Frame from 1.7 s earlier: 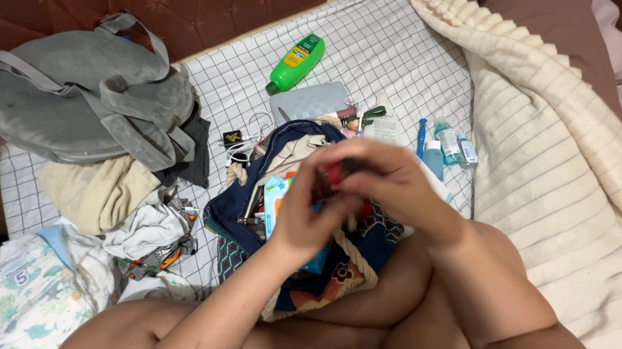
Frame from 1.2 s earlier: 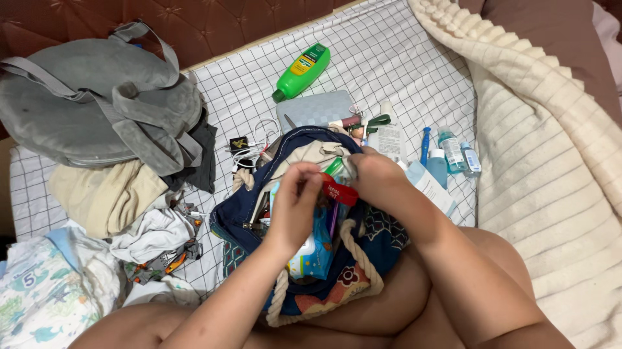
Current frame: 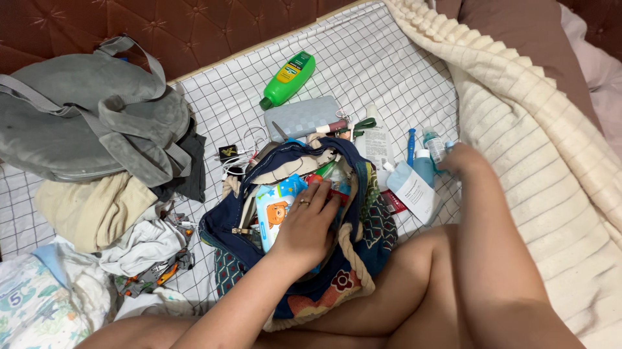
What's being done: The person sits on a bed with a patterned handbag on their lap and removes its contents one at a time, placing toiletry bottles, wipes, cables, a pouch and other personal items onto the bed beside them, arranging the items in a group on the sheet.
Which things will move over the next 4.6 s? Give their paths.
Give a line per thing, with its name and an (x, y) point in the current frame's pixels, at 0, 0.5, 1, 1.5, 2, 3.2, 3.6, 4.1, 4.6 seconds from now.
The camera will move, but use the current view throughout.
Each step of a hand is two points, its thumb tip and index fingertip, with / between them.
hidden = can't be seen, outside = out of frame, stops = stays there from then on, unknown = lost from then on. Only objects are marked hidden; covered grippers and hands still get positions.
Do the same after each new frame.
clear teal bottle with white label: (434, 148) (432, 149) (401, 124) (266, 167) (317, 183) stops
blue bottle with white cap: (424, 168) (424, 168) (424, 168) (424, 168) (424, 168) (387, 143) (282, 194) (320, 218) (315, 216)
white and pale blue spout pouch: (411, 191) (411, 191) (411, 191) (411, 191) (411, 191) (411, 191) (411, 191) (411, 191) (398, 183)
left hand: (329, 230)/(335, 195) (329, 235)/(335, 197) (327, 206)/(317, 172) (274, 169)/(242, 149) (315, 215)/(337, 192) (309, 207)/(292, 163) (300, 213)/(281, 186) (306, 229)/(324, 196) (301, 207)/(306, 189)
right hand: (441, 166)/(453, 157) (428, 166)/(450, 157) (406, 153)/(407, 137) (324, 191)/(325, 157) (348, 172)/(339, 144) (377, 166)/(394, 127) (325, 208)/(318, 143) (397, 166)/(393, 138) (408, 178)/(402, 164)

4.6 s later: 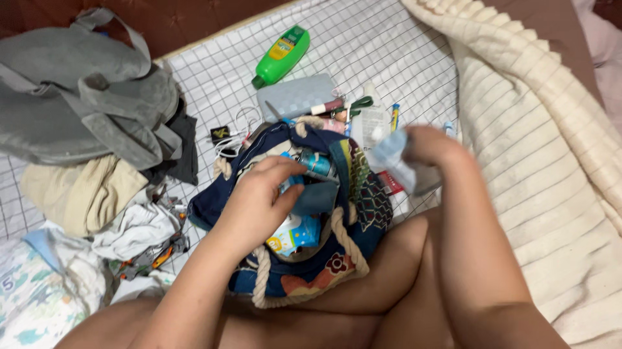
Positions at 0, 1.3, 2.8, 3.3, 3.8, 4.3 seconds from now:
navy patterned handbag: (294, 211) (294, 211) (294, 211) (292, 206) (280, 208) (284, 211)
white and pale blue spout pouch: (398, 163) (286, 220) (297, 211) (280, 245) stops
blue and yellow toothbrush: (395, 117) (400, 75) hidden (254, 232) (247, 238) (247, 238)
small clear sanitizer bottle: (448, 129) hidden hidden (424, 118) (280, 206) (271, 214)
left hand: (299, 189)/(304, 170) (259, 193)/(248, 189) (281, 252)/(285, 235) (306, 287)/(299, 275) (298, 314)/(293, 305) (291, 248)/(290, 237)
right hand: (407, 158)/(401, 144) (389, 97)/(391, 98) (388, 130)/(383, 122) (417, 117)/(421, 115) (296, 234)/(290, 231) (394, 186)/(403, 176)

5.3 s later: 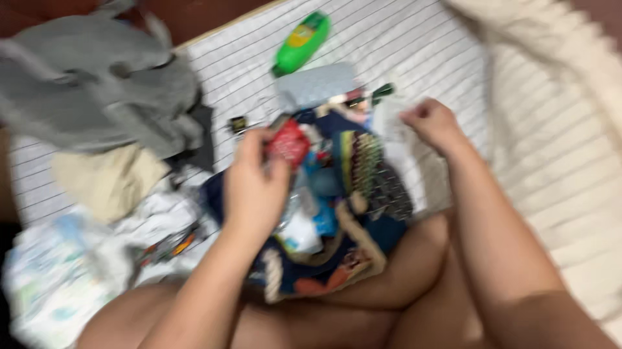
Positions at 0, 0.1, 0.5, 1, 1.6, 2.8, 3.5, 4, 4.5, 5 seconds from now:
navy patterned handbag: (311, 204) (311, 204) (311, 204) (311, 204) (310, 195) (306, 207) (304, 216) (312, 212) (310, 201) (306, 204)
red sachet with barcode: (289, 143) (302, 153) (330, 201) (335, 197) (347, 189) stops
large baby cologne bottle: (391, 126) (392, 125) (406, 103) (303, 136) (329, 156) (286, 176) (286, 176) (286, 176) (286, 176) (281, 166)
blue and white child's toothbrush: (368, 115) (368, 115) (368, 115) hidden hidden (383, 107) (330, 220) stops
small pink bottle: (355, 115) (355, 115) (355, 115) (355, 115) (355, 115) (355, 115) (355, 115) (347, 116) (319, 184) (335, 189)
left hand: (283, 152)/(277, 140) (292, 164)/(284, 152) (320, 184)/(316, 179) (315, 163)/(292, 122) (307, 175)/(323, 143) (210, 157)/(196, 146) (231, 207)/(206, 189) (232, 206)/(217, 190) (223, 149)/(214, 130) (334, 212)/(336, 165)
right hand: (395, 114)/(408, 118) (388, 130)/(406, 135) (405, 108)/(425, 102) (327, 172)/(325, 131) (372, 142)/(368, 110) (372, 120)/(387, 102) (362, 134)/(359, 130) (355, 127)/(355, 112) (356, 181)/(338, 155) (372, 106)/(372, 83)

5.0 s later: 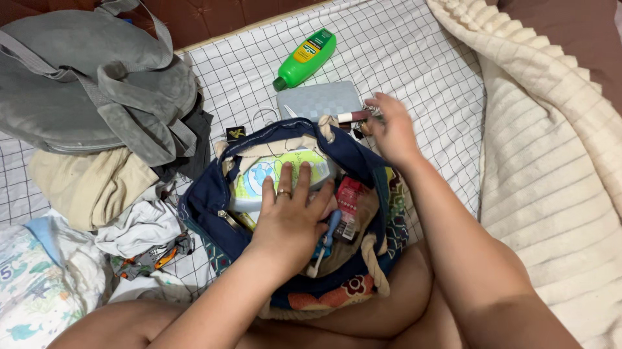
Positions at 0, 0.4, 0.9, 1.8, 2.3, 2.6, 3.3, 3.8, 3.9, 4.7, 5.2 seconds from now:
navy patterned handbag: (296, 215) (296, 215) (296, 215) (314, 207) (313, 205) (307, 191) (300, 222) (305, 228) (305, 229) (300, 240) (308, 247)
small pink bottle: (328, 204) (330, 208) (321, 213) (294, 227) stops
gray-blue checkered wallet with keychain: (319, 101) (323, 106) (374, 99) (245, 103) (286, 130) (342, 179) (333, 245) (331, 242) (331, 242) (317, 257) (317, 257)
lip gloss with white cap: (354, 116) (360, 137) (423, 71) (394, 130) (315, 296) stops
left hand: (324, 226)/(330, 179) (324, 234)/(333, 183) (326, 203)/(318, 181) (296, 157)/(259, 103) (306, 154)/(283, 107) (340, 200)/(336, 148) (334, 236)/(328, 220) (324, 226)/(324, 203) (322, 228)/(324, 207) (248, 205)/(264, 192) (243, 222)/(266, 208)
right hand: (368, 123)/(369, 101) (358, 146)/(363, 131) (404, 89)/(407, 92) (359, 137)/(354, 134) (362, 177)/(362, 142) (394, 178)/(388, 116) (407, 227)/(388, 223) (362, 151)/(358, 125) (361, 154)/(360, 131) (347, 215)/(336, 202) (331, 166)/(326, 142)

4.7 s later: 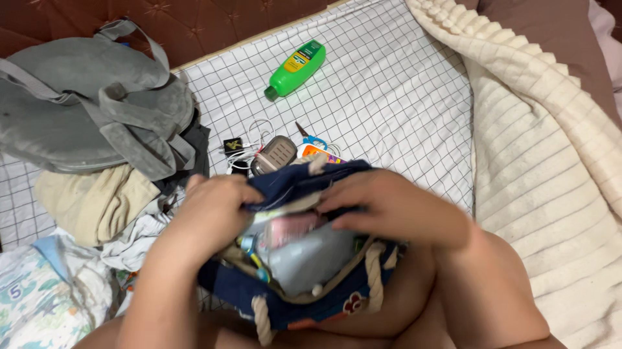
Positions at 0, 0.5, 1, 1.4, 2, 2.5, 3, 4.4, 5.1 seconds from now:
navy patterned handbag: (301, 247) (310, 254) (321, 238) (316, 238) (310, 249) (302, 251) (299, 245) (311, 238) (310, 249)
OFF! lotion bottle: (319, 154) (321, 158) (382, 124) (380, 252) (310, 232) stops
blue-handled scissors: (310, 139) (310, 139) (310, 139) (310, 139) (310, 139) (334, 144) (416, 79) (318, 280) (318, 280)
white charger with coiled cable: hidden hidden hidden hidden hidden (348, 155) (382, 108) (236, 238) (236, 238)
left hand: (247, 215)/(262, 202) (244, 233)/(265, 217) (246, 172)/(245, 160) (251, 170)/(246, 157) (282, 215)/(282, 175) (292, 224)/(306, 219) (297, 196)/(301, 178) (264, 187)/(258, 162) (249, 164)/(242, 140)
right hand: (344, 220)/(333, 207) (328, 172)/(321, 149) (368, 136)/(371, 115) (348, 247)/(322, 239) (370, 130)/(368, 123) (344, 161)/(344, 149) (408, 101)/(415, 99) (338, 186)/(340, 161) (385, 199)/(369, 189)

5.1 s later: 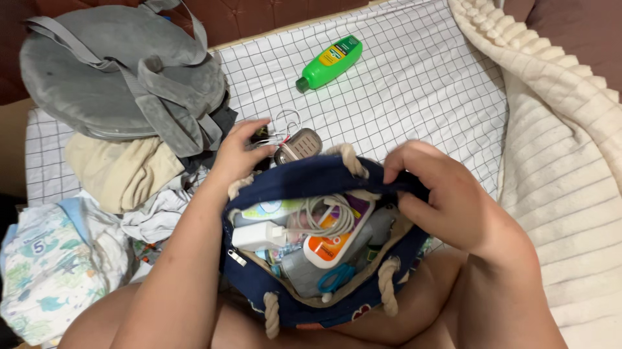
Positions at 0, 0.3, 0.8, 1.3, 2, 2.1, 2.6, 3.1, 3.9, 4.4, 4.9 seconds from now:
navy patterned handbag: (323, 240) (326, 237) (324, 232) (303, 223) (310, 210) (308, 210) (322, 219) (317, 236) (321, 234) (315, 229) (332, 225)
translucent brown case: (299, 146) (304, 146) (301, 143) (286, 110) (411, 181) (391, 167) (347, 208) stops
black charger with white cable: (262, 138) (262, 138) (262, 138) (262, 138) (262, 138) (262, 138) (261, 144) (260, 146) (233, 106) (199, 97) (372, 128)
left hand: (269, 150)/(266, 125) (289, 164)/(308, 134) (294, 159)/(308, 141) (273, 151)/(280, 95) (338, 220)/(370, 159) (337, 210)/(354, 151) (281, 133)/(284, 118) (262, 167)/(262, 134) (246, 114)/(231, 99) (152, 95)/(195, 65) (331, 152)/(335, 124)
right hand: (409, 201)/(394, 188) (401, 193)/(379, 166) (387, 198)/(363, 171) (372, 186)/(352, 157) (404, 175)/(378, 128) (406, 178)/(375, 129) (414, 197)/(374, 174) (415, 225)/(386, 232) (424, 197)/(397, 188) (383, 189)/(379, 132) (409, 166)/(395, 135)

